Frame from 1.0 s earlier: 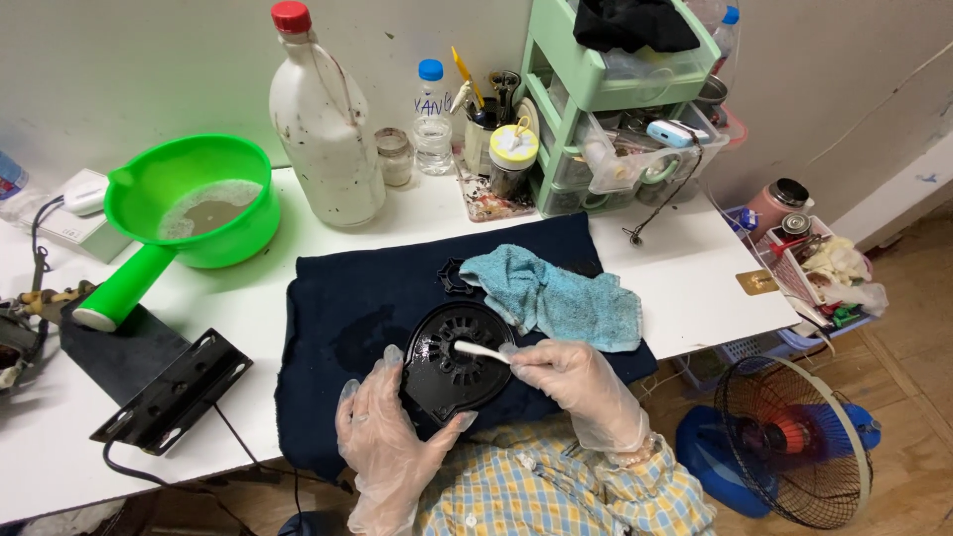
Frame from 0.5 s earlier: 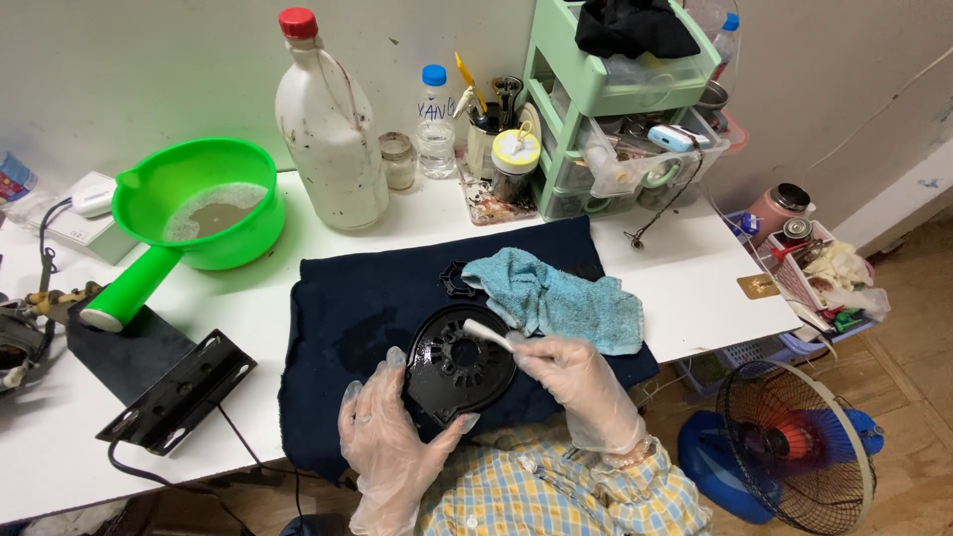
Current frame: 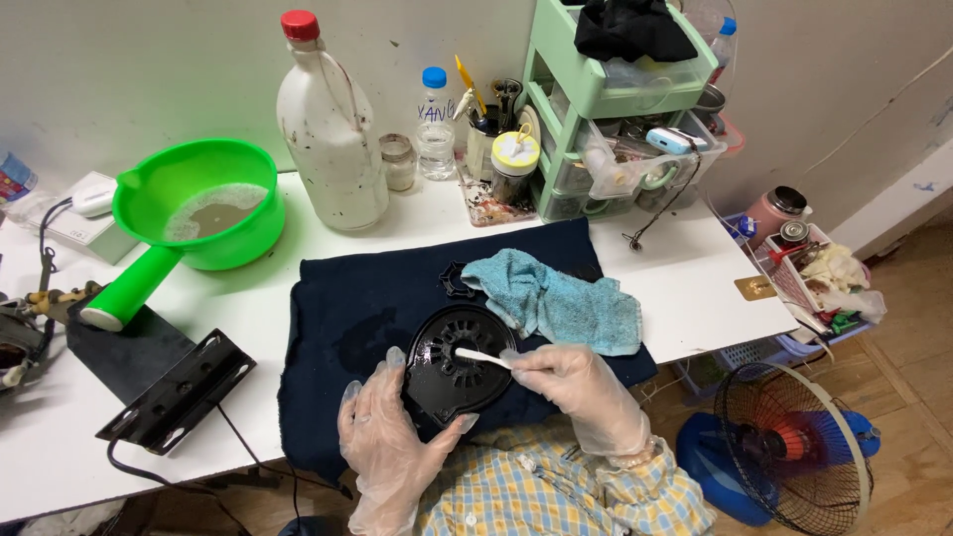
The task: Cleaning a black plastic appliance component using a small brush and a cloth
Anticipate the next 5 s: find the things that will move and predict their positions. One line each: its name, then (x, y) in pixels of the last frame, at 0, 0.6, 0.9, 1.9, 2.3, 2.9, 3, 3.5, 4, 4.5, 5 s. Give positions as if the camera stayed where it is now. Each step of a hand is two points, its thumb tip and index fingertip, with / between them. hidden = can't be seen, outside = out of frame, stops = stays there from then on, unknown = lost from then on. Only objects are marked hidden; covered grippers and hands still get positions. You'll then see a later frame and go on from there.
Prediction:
small white brush: (487, 357) (497, 330) (492, 338) (489, 351) (490, 351) (493, 340) (499, 328) (490, 340) (495, 332) stops
right hand: (518, 372)/(509, 367) (520, 356)/(514, 346) (519, 361)/(512, 350) (519, 368)/(509, 360) (518, 371)/(510, 362) (518, 362)/(510, 353) (518, 356)/(512, 340) (518, 363)/(510, 354) (518, 360)/(511, 346) stops

